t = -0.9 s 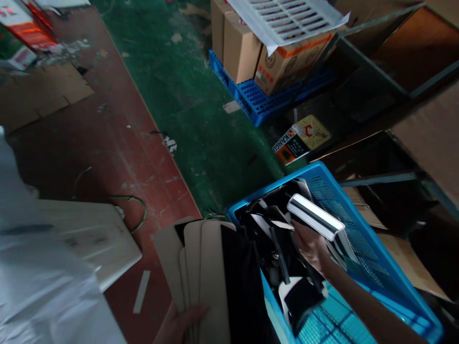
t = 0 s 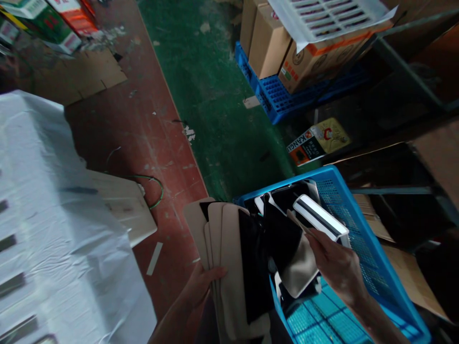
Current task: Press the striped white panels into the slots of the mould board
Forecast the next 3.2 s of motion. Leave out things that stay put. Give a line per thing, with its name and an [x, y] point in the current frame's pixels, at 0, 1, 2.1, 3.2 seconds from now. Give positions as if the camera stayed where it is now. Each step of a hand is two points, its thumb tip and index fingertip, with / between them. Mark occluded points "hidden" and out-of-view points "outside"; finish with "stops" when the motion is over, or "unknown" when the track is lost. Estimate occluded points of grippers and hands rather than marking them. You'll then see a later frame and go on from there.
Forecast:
stack of beige and black panels: [229, 268] [227, 259] [225, 250] [223, 238]
white panel with black stripe: [290, 248] [262, 280] hidden [250, 259]
left hand: [225, 269]/[226, 264] [237, 278]/[236, 269] [233, 264]/[234, 258] [235, 263]/[235, 253]
right hand: [309, 239]/[308, 232] [273, 224]/[262, 231] unknown

